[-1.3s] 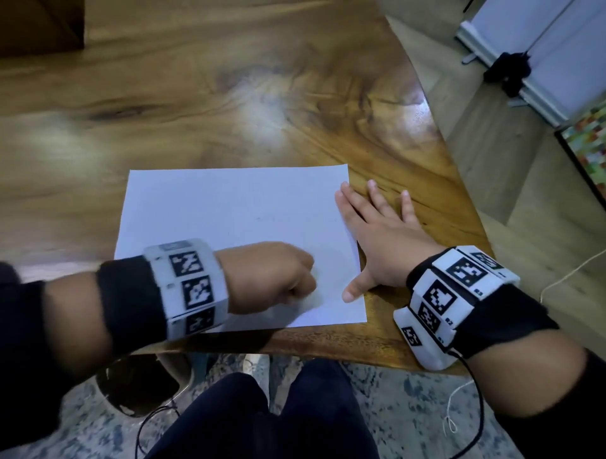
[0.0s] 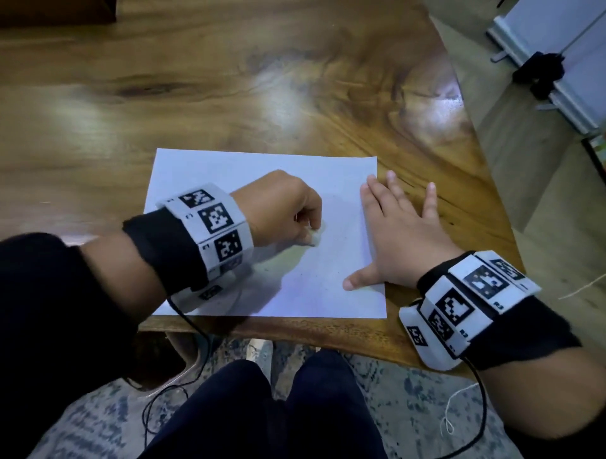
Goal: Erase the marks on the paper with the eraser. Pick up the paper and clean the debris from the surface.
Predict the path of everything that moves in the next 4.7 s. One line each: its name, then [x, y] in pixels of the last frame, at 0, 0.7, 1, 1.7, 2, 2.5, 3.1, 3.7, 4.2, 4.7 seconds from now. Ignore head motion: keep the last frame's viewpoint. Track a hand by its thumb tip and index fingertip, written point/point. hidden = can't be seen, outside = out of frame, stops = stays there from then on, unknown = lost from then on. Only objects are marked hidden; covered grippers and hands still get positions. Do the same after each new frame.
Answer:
small white eraser: [313, 237] [284, 286] [302, 267] [326, 259] [303, 290] [325, 240] [350, 214] [297, 271] [294, 246] [278, 182]
left hand: [321, 240]/[321, 226] [286, 284]/[283, 286] [306, 264]/[304, 264] [327, 256]/[330, 255] [302, 282]/[308, 288] [325, 233]/[328, 230] [354, 212]/[352, 209] [300, 262]/[303, 265] [299, 242]/[298, 239] [278, 184]/[279, 177]

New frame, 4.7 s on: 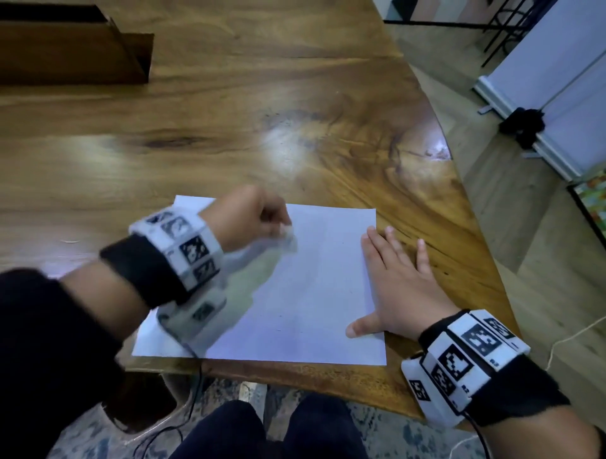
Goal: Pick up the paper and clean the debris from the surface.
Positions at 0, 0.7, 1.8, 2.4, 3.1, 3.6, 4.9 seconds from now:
small white eraser: [286, 231] [267, 174] [267, 174] [267, 174] hidden hidden hidden
white sheet of paper: [269, 280] [269, 280] [274, 305] [175, 373] outside outside outside
left hand: [287, 233]/[287, 227] [197, 284]/[207, 240] [135, 397]/[140, 401] outside/[79, 423] outside outside outside
right hand: [339, 330]/[367, 230] [341, 238]/[364, 186] [364, 233]/[367, 242] [266, 242]/[265, 256] [28, 441]/outside [126, 413]/[110, 396] outside/[63, 426]

